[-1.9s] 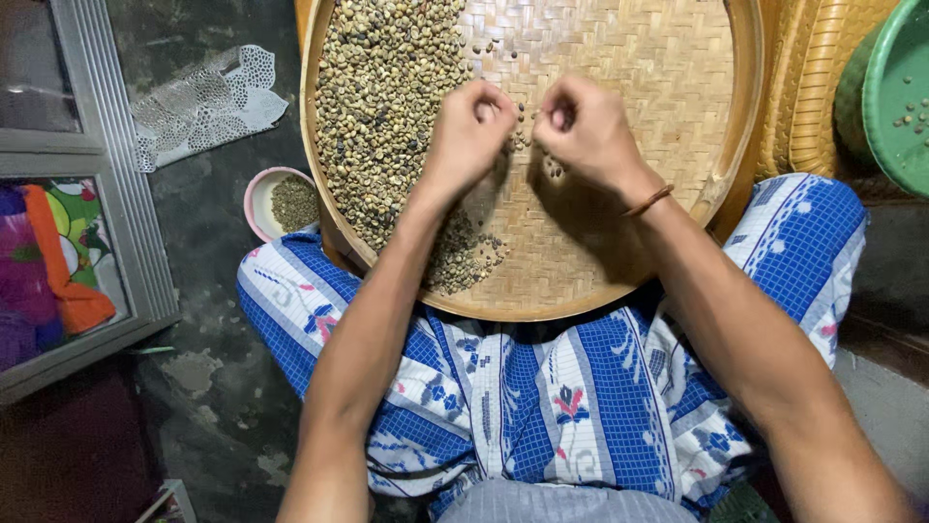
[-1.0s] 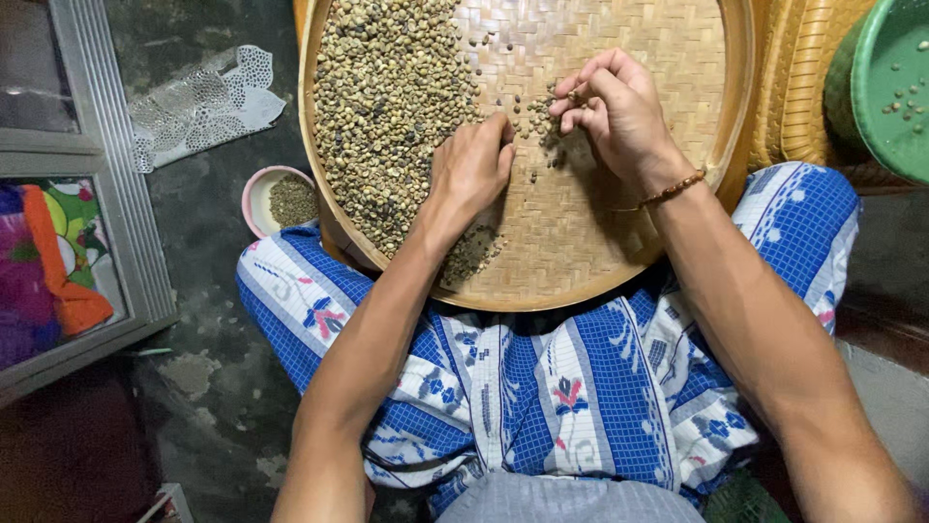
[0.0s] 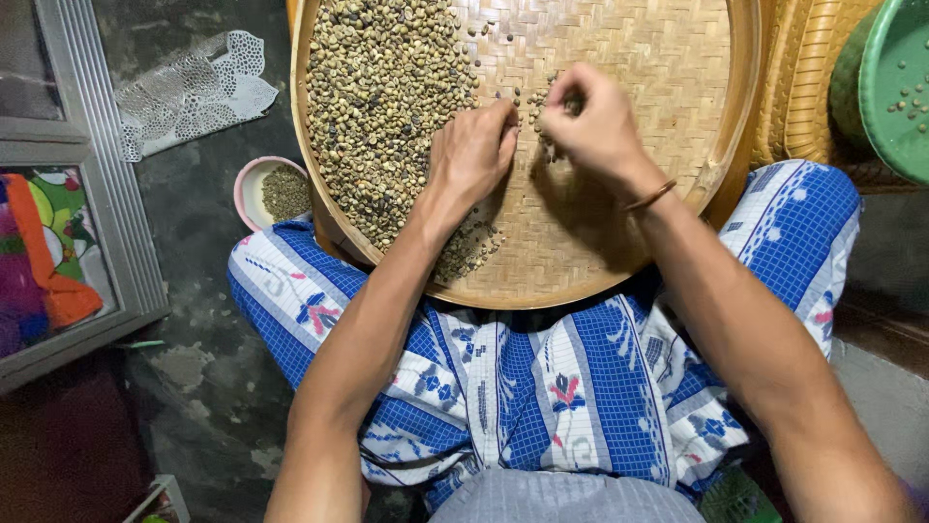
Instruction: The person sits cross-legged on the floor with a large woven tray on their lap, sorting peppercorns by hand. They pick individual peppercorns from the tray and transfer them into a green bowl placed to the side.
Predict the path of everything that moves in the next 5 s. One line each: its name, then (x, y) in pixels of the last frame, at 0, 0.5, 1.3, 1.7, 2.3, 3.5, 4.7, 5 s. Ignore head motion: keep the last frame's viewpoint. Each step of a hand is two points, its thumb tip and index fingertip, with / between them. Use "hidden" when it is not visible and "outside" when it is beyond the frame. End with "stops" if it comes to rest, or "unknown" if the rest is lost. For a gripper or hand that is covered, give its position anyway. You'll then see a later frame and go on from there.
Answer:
handful of peppercorns: (573, 102) (552, 128) (548, 113) (611, 90) hidden hidden hidden hidden
left hand: (508, 125)/(506, 124) (486, 110)/(486, 107) (494, 98)/(498, 100) (512, 125)/(509, 127) (510, 116)/(510, 107) (555, 148)/(539, 127) (516, 102)/(515, 111) (532, 130)/(531, 123)
right hand: (553, 113)/(557, 105) (541, 133)/(547, 130) (537, 113)/(543, 108) (585, 97)/(592, 92) (545, 120)/(555, 118) (620, 136)/(617, 124) (567, 135)/(574, 126) (568, 138)/(575, 129)

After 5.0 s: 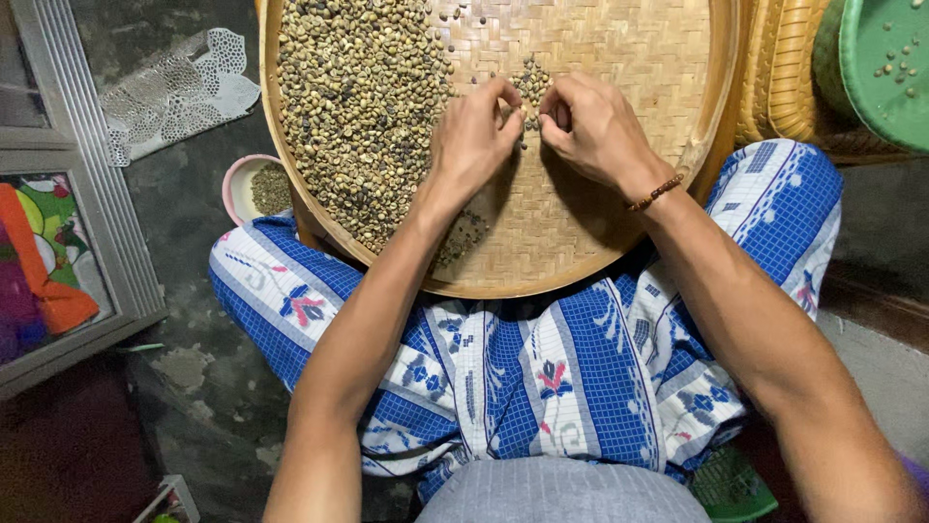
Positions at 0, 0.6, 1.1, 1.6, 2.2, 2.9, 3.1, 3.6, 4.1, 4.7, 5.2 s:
handful of peppercorns: hidden (574, 102) (602, 105) (573, 123) (570, 110) (566, 96) (567, 98) (571, 102) (575, 107) (544, 99) (567, 102)
handful of peppercorns: hidden (470, 106) (511, 112) hidden hidden hidden (473, 104) (467, 108) (461, 111) hidden hidden
left hand: (510, 114)/(509, 106) (481, 77)/(484, 85) (505, 115)/(518, 110) (517, 110)/(518, 103) (482, 85)/(485, 89) (512, 104)/(513, 107) (480, 82)/(482, 86) (512, 97)/(508, 92) (465, 126)/(473, 114) (471, 92)/(479, 114) (491, 92)/(478, 93)
right hand: (547, 120)/(554, 110) (556, 112)/(559, 107) (591, 77)/(591, 73) (556, 124)/(559, 117) (544, 117)/(551, 113) (553, 100)/(545, 84) (539, 109)/(542, 90) (533, 107)/(539, 100) (563, 82)/(567, 79) (533, 100)/(529, 95) (555, 66)/(562, 70)

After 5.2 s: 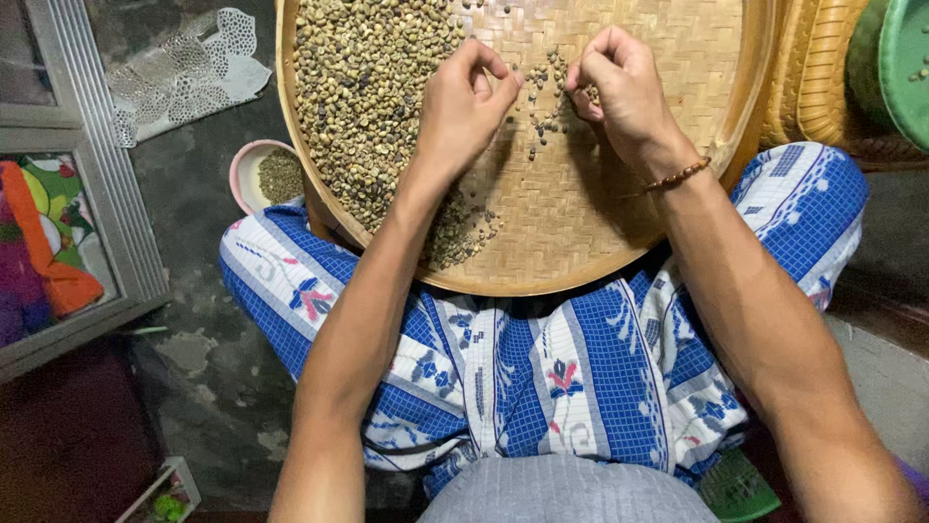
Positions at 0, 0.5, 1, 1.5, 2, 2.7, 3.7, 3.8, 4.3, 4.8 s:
handful of peppercorns: (589, 96) (559, 85) (603, 60) (568, 70) (593, 65) (576, 72) (605, 69) (608, 69) (665, 98) (733, 133)
handful of peppercorns: hidden hidden hidden (478, 61) hidden hidden (492, 47) (494, 50) (503, 67) (670, 47)
left hand: (511, 82)/(498, 83) (520, 86)/(511, 88) (522, 92)/(517, 95) (512, 56)/(511, 63) (501, 52)/(503, 55) (519, 81)/(517, 80) (518, 52)/(520, 48) (523, 57)/(524, 48) (515, 30)/(521, 54) outside/(695, 37)
right hand: (579, 58)/(587, 62) (541, 83)/(547, 73) (612, 28)/(616, 35) (555, 71)/(555, 68) (590, 40)/(597, 37) (555, 82)/(555, 79) (563, 69)/(563, 68) (595, 36)/(603, 41) (577, 63)/(579, 60) (716, 111)/(716, 139)

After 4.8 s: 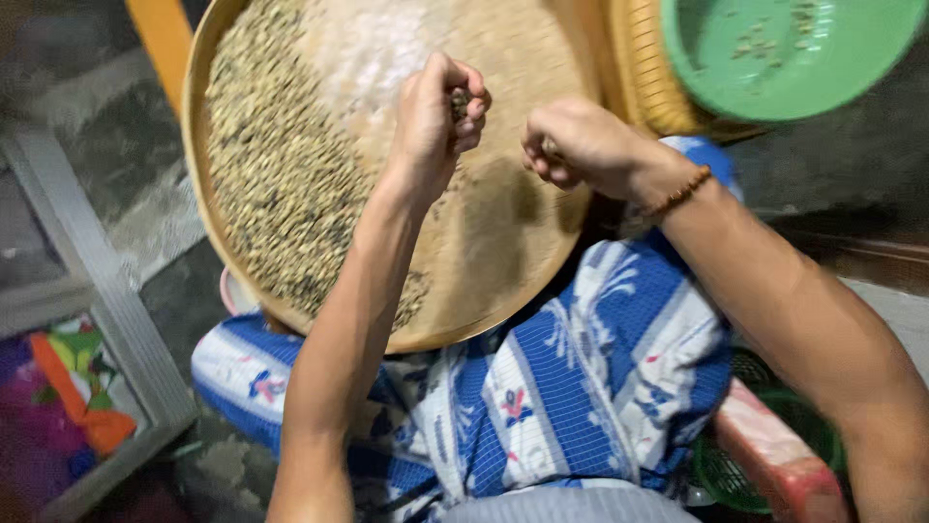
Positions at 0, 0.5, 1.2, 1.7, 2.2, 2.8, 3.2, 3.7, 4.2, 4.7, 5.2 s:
handful of peppercorns: (550, 148) (822, 42) hidden hidden hidden hidden hidden hidden hidden hidden hidden
left hand: (454, 64)/(473, 89) outside (564, 2)/(584, 18) (427, 185)/(420, 178) (436, 175)/(429, 173) (421, 151)/(415, 163) (424, 176)/(424, 172) (433, 169)/(429, 171) (437, 168)/(438, 160) (424, 147)/(424, 157) (437, 167)/(437, 164)
right hand: (529, 134)/(536, 157) outside/(826, 24) (604, 93)/(604, 102) (468, 161)/(468, 148) (461, 177)/(465, 162) (484, 153)/(482, 148) (469, 165)/(472, 166) (471, 168)/(473, 164) (486, 136)/(486, 131) (466, 162)/(465, 153) (485, 127)/(485, 127)

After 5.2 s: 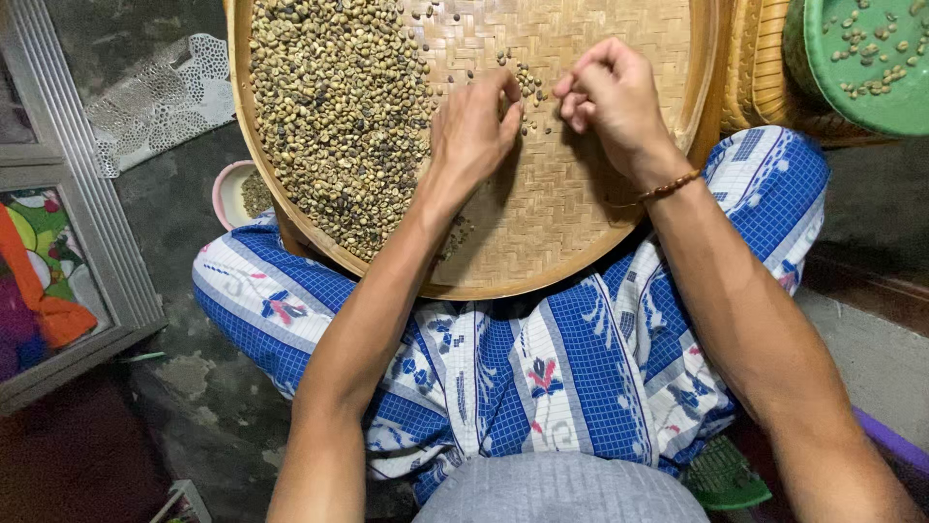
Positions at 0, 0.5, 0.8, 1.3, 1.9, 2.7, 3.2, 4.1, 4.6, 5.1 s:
handful of peppercorns: hidden hidden hidden hidden (465, 90) (471, 88) hidden hidden (474, 74) (483, 76)
handful of peppercorns: hidden hidden hidden hidden hidden hidden hidden (614, 57) (602, 65) (590, 73)
left hand: (506, 104)/(506, 102) (501, 83)/(498, 89) (517, 115)/(515, 117) (515, 119)/(508, 134) (494, 87)/(488, 81) (472, 61)/(481, 69) (505, 89)/(504, 90) (500, 64)/(498, 73) (482, 39)/(489, 52) (507, 80)/(501, 76)
right hand: (579, 69)/(579, 68) (551, 105)/(555, 104) (577, 74)/(585, 68) (550, 85)/(555, 84) (536, 101)/(541, 95) (531, 96)/(537, 89) (580, 50)/(579, 56) (584, 58)/(585, 59) (544, 77)/(549, 78) (563, 79)/(568, 74)

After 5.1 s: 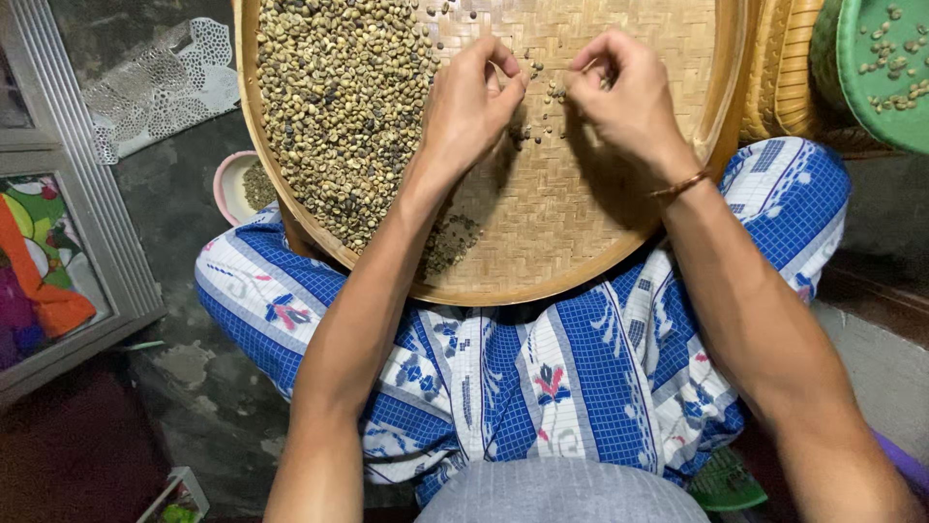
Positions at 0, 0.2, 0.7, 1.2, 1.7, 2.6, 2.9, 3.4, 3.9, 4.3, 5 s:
handful of peppercorns: (492, 73) (469, 70) (468, 85) (467, 101) (466, 118) (445, 115) (436, 114) hidden hidden hidden hidden
handful of peppercorns: (602, 73) (599, 77) (590, 90) (586, 100) (582, 110) (578, 71) (559, 85) (765, 80) outside hidden hidden
left hand: (517, 77)/(511, 73) (496, 75)/(486, 71) (467, 107)/(467, 104) (479, 112)/(475, 107) (477, 97)/(475, 94) (458, 102)/(458, 110) (439, 77)/(444, 83) (772, 12)/(759, 52) outside outside (485, 121)/(473, 99)
right hand: (574, 78)/(580, 73) (560, 87)/(558, 85) (582, 63)/(588, 59) (546, 107)/(546, 107) (565, 124)/(562, 119) (551, 85)/(551, 78) (529, 94)/(530, 90) (775, 124)/(781, 144) outside outside (535, 110)/(586, 37)

